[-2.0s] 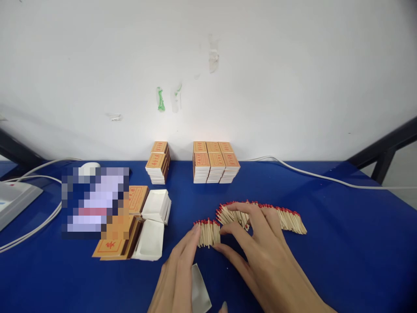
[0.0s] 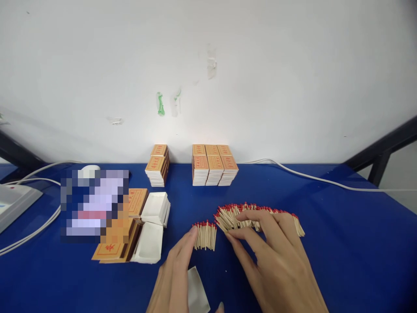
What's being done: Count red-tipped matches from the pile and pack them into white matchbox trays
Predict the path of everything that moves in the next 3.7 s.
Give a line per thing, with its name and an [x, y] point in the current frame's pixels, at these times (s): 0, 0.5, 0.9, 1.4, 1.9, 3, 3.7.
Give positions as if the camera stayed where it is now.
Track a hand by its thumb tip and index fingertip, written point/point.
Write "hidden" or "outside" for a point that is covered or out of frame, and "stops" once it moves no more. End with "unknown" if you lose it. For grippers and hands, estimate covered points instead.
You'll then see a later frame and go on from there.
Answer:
right hand: [238, 233]/[231, 237] [219, 231]/[218, 245] [216, 232]/[217, 247] [219, 247]/[215, 256] [212, 245]/[206, 253] [225, 232]/[219, 226] [233, 230]/[228, 230]

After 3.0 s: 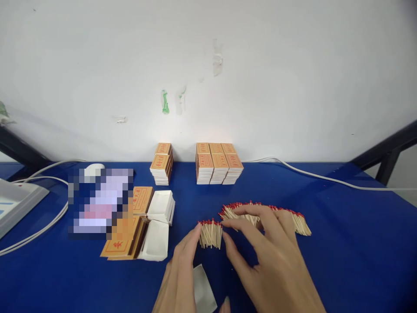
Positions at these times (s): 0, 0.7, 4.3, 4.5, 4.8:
left hand: [202, 250]/[207, 220] [203, 256]/[204, 220] [204, 265]/[209, 224] [200, 265]/[207, 224] [199, 262]/[206, 221]
right hand: [231, 230]/[225, 224] [239, 228]/[233, 228] [227, 234]/[229, 248] stops

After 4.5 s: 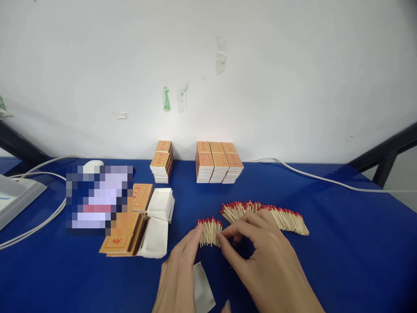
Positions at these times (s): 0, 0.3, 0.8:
left hand: [200, 262]/[207, 222] [198, 260]/[206, 219] [215, 266]/[206, 219]
right hand: [225, 231]/[228, 247] [226, 227]/[230, 245] [233, 231]/[229, 237]

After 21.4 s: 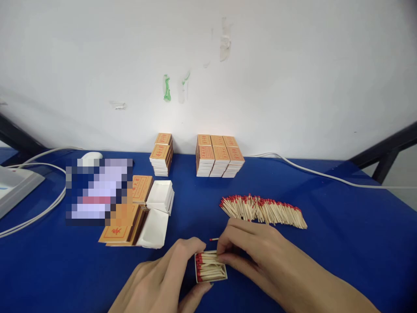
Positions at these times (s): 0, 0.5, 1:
right hand: [223, 252]/[221, 262] [223, 246]/[224, 259] [219, 238]/[229, 250]

